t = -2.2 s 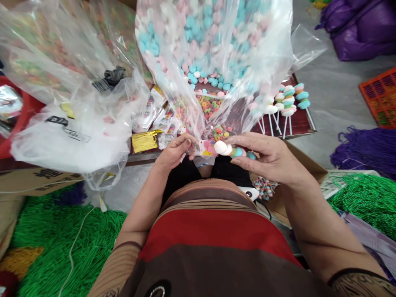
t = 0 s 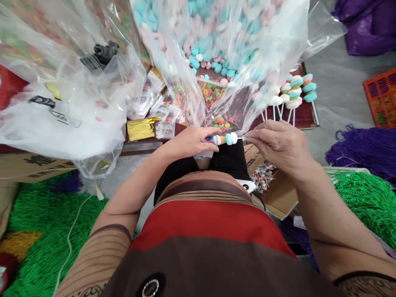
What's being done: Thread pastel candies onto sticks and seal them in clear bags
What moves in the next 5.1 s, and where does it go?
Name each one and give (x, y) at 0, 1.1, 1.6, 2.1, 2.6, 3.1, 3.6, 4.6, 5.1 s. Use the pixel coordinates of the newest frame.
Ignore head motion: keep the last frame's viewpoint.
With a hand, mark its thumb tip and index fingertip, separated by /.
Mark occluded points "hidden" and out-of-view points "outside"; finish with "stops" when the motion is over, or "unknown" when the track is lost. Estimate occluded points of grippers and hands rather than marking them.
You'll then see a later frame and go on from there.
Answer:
white-tipped pastel candy skewer: (220, 139) (211, 102) (205, 93) (209, 88) (189, 106) (186, 101) (191, 68) (192, 84) (235, 124)
clear printed candy wrapper: (198, 146) (176, 42) (185, 33) (184, 18) (164, 78) (171, 78) (192, 72) (192, 84) (235, 124)
left hand: (217, 149)/(222, 137) outside/(213, 33) (237, 57)/(218, 82) (232, 130)/(225, 99) (192, 41)/(186, 93) (217, 60)/(200, 90) (214, 108)/(207, 120) (219, 102)/(223, 103) (236, 153)/(230, 165)

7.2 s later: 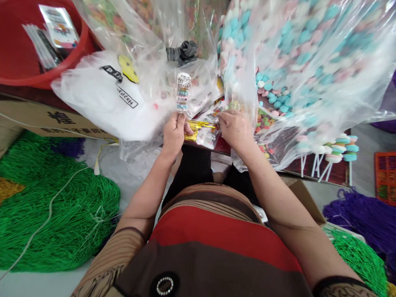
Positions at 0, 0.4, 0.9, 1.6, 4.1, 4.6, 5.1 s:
white-tipped pastel candy skewer: (183, 98) (186, 96) (208, 105) (247, 120) (236, 127) (285, 179) (299, 228)
clear printed candy wrapper: (183, 97) (185, 95) (209, 103) (248, 118) (236, 127) (285, 179) (299, 228)
gold twist tie: (207, 124) (211, 113) (218, 125) (227, 142) (240, 141) hidden hidden
right hand: (220, 119)/(214, 120) (219, 115)/(218, 120) (222, 128)/(221, 134) (234, 137)/(233, 143) (244, 141)/(239, 143) (300, 175)/(286, 175) (301, 203)/(305, 207)

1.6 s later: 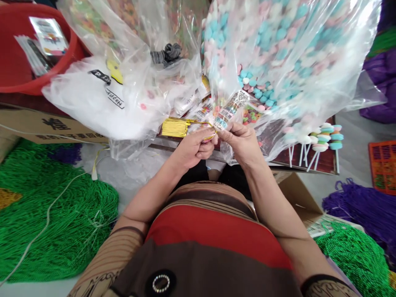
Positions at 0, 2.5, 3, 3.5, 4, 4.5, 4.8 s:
white-tipped pastel candy skewer: (228, 113) (216, 119) (267, 167) (292, 218) hidden hidden hidden
clear printed candy wrapper: (229, 111) (216, 119) (267, 167) (292, 218) hidden hidden hidden
gold twist tie: (212, 135) (221, 133) hidden hidden hidden hidden hidden
clear printed candy wrapper: hidden hidden hidden hidden (202, 122) (232, 148) (240, 143)
right hand: (216, 129)/(219, 136) (224, 132)/(220, 135) (278, 161)/(269, 163) (293, 193)/(297, 197) (275, 168)/(268, 167) (241, 128)/(235, 127) (261, 136)/(251, 119)

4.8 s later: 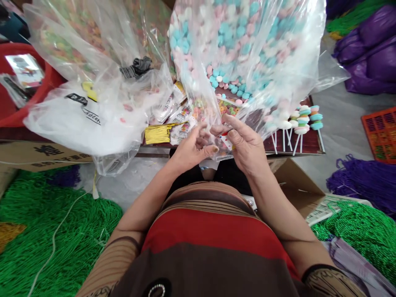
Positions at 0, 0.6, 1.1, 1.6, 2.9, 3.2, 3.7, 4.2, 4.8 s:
blue and pink candy skewer: (316, 119) (316, 119) (316, 119) (321, 114) (258, 141) (258, 146) (262, 149) (259, 152) (253, 151)
clear printed candy wrapper: (217, 140) (223, 146) (229, 148) (226, 139) (217, 141) (219, 143) (223, 146) stops
left hand: (218, 150)/(213, 135) (223, 141)/(204, 153) (226, 146)/(215, 155) (218, 134)/(213, 141) (213, 140)/(215, 140) (214, 139)/(216, 142) (214, 142)/(220, 144) stops
right hand: (229, 131)/(221, 116) (229, 140)/(228, 146) (238, 132)/(238, 153) (323, 119)/(313, 124) (284, 147)/(282, 147) (286, 148)/(284, 149) (281, 153)/(283, 152) (281, 155)/(276, 155) (276, 154)/(273, 155)

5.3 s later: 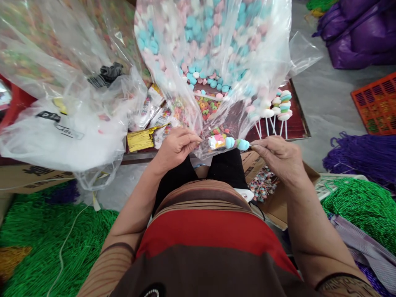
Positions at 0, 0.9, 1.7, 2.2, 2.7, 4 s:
blue and pink candy skewer: (230, 144) (227, 145) (229, 133) (211, 133) (208, 128) (205, 130)
clear printed candy wrapper: (204, 146) (201, 140) (195, 101) (182, 99) (193, 88) (181, 105)
left hand: (199, 143)/(202, 143) (216, 149)/(207, 144) (211, 97)/(219, 77) (203, 91)/(202, 95) (218, 94)/(212, 102) (196, 88)/(199, 93)
right hand: (250, 146)/(247, 150) (249, 149)/(246, 152) (243, 149)/(235, 145) (228, 147)/(219, 151) (223, 145)/(215, 155) (222, 145)/(215, 155)

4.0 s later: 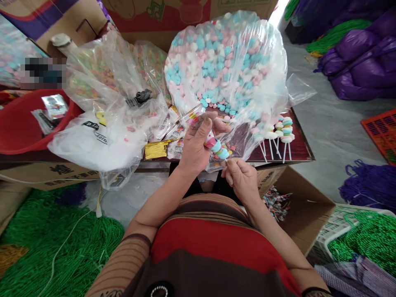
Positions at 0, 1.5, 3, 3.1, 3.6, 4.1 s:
blue and pink candy skewer: (215, 144) (209, 140) (219, 139) (217, 138) (210, 135) (208, 144)
clear printed candy wrapper: (198, 124) (181, 113) (205, 107) (206, 103) (193, 100) (190, 115)
left hand: (210, 113)/(213, 116) (196, 105)/(203, 106) (198, 133)/(218, 111) (208, 124)/(219, 112) (222, 126)/(223, 127) (192, 98)/(200, 98)
right hand: (228, 158)/(222, 167) (226, 160)/(222, 161) (230, 157)/(225, 165) (229, 157)/(223, 166) (224, 160)/(222, 158) (230, 161)/(225, 163)

